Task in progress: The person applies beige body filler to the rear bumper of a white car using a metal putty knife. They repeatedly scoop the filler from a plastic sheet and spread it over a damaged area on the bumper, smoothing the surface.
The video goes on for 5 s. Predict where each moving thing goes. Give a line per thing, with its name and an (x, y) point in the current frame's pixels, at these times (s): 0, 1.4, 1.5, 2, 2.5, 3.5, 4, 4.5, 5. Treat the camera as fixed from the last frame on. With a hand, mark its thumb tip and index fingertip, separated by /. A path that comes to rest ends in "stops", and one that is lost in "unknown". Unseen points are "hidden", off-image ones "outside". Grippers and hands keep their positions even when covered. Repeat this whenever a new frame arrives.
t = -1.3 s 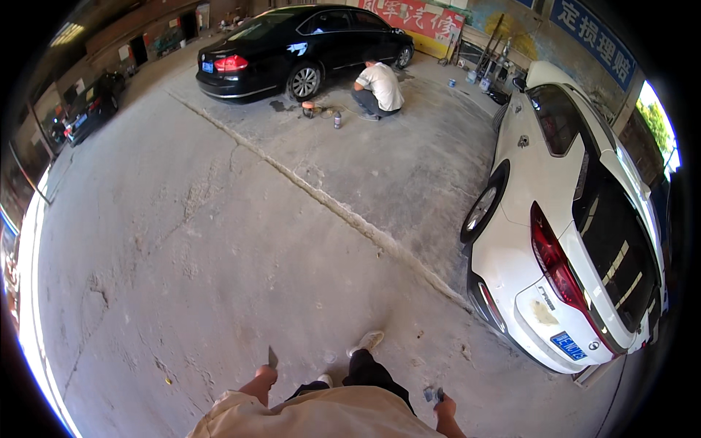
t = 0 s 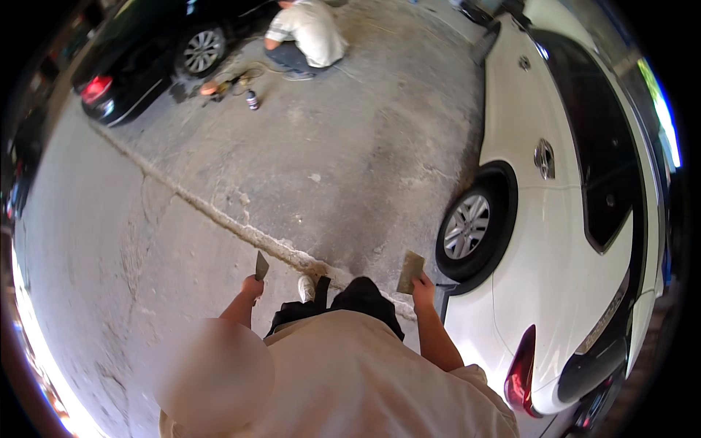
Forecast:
metal putty knife with handle: (261, 269) (361, 44) (369, 35) (366, 47) (391, 21) (416, 3) outside outside outside
wide filler-stained rectangular scraper: (411, 273) hidden hidden (463, 53) (469, 42) (475, 20) (482, 21) (488, 22) (491, 11)
left hand: (264, 278)/(264, 282) (359, 48)/(355, 51) (368, 38)/(364, 40) (369, 50)/(366, 54) (394, 23)/(391, 26) (416, 3)/(414, 3) outside outside outside
right hand: (414, 281)/(417, 272) (465, 126)/(464, 129) (465, 126)/(463, 129) (465, 52)/(464, 55) (470, 42)/(470, 43) (477, 21)/(477, 22) (484, 28)/(484, 31) (489, 21)/(489, 23) (493, 11)/(493, 12)

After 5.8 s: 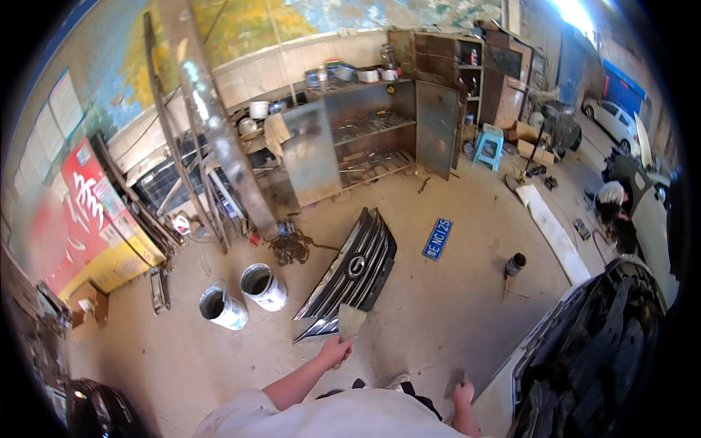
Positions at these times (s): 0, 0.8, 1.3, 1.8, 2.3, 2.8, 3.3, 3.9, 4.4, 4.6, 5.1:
metal putty knife with handle: (348, 326) (468, 211) (502, 177) (521, 155) (504, 144) (487, 137) (481, 106) (460, 93) (451, 85) (450, 87) (452, 91)
wide filler-stained rectangular scraper: (456, 382) (491, 190) (537, 157) (535, 151) (515, 150) (522, 161) (490, 108) (468, 91) (454, 85) (452, 86) (454, 91)
left hand: (353, 341)/(349, 347) (491, 222)/(496, 217) (521, 187)/(521, 187) (519, 157)/(518, 161) (504, 146)/(503, 148) (491, 139)/(491, 142) (489, 107)/(486, 111) (470, 92)/(466, 95) (461, 84)/(456, 86) stops
right hand: (457, 387)/(459, 381) (497, 192)/(491, 190) (542, 159)/(537, 157) (542, 157)/(541, 151) (521, 154)/(516, 151) (525, 163)/(523, 161) (492, 108)/(491, 109) (475, 112)/(478, 115) (423, 101)/(421, 99) (413, 102)/(412, 100) (407, 100)/(406, 99)

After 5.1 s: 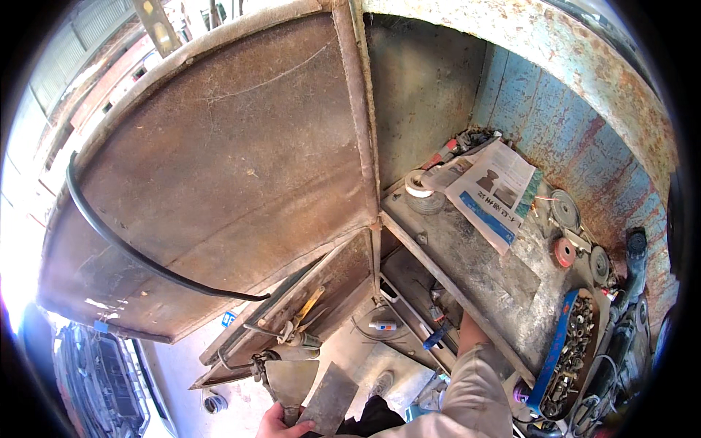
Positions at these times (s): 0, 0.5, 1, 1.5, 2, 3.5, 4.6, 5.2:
metal putty knife with handle: (290, 387) (301, 381) (285, 404) (203, 422) (151, 432) (81, 314) (92, 219) (102, 205)
wide filler-stained rectangular scraper: (329, 400) (340, 395) (326, 415) (242, 431) (165, 432) (86, 309) (101, 220) (119, 199)
small dark rectangular scraper: hidden hidden hidden hidden hidden (174, 283) (109, 209) (122, 194)
left hand: (310, 421)/(300, 401) (318, 419)/(308, 409) (308, 435)/(300, 421) outside/(234, 431) outside/(168, 436) (85, 315)/(86, 315) (95, 223)/(97, 223) (105, 206)/(108, 210)
right hand: (472, 252)/(480, 250) (470, 250)/(477, 250) (470, 258)/(477, 258) (361, 342)/(366, 333) (287, 365)/(293, 357) (170, 282)/(175, 281) (107, 210)/(108, 215) (121, 193)/(121, 196)

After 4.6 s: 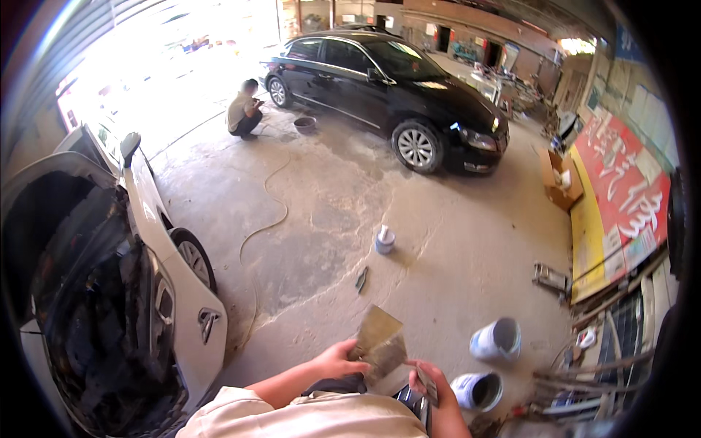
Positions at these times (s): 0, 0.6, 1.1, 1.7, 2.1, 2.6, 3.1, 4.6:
metal putty knife with handle: (373, 332) (410, 243) (376, 256) (375, 279) (377, 271) (377, 271) (377, 271) hidden
wide filler-stained rectangular scraper: (386, 360) (439, 282) (440, 276) (397, 269) (392, 245) (398, 248) (395, 246) (393, 240)
small dark rectangular scraper: (427, 384) (457, 299) (444, 291) (409, 274) (400, 248) stops
green-handled pliers: (361, 279) (361, 279) (361, 279) (361, 279) (361, 279) (354, 282) (359, 257) (356, 258)
left hand: (370, 367)/(370, 351) (413, 264)/(405, 266) (375, 278)/(371, 280) (376, 294)/(371, 295) (368, 284)/(364, 276) (356, 283)/(352, 280) (358, 264)/(359, 263) (354, 261)/(355, 262)
right hand: (421, 363)/(406, 363) (454, 283)/(450, 289) (447, 277)/(445, 285) (402, 265)/(406, 269) (399, 243)/(398, 242) (404, 244)/(404, 245) (401, 243)/(401, 244) (401, 239)/(399, 241)

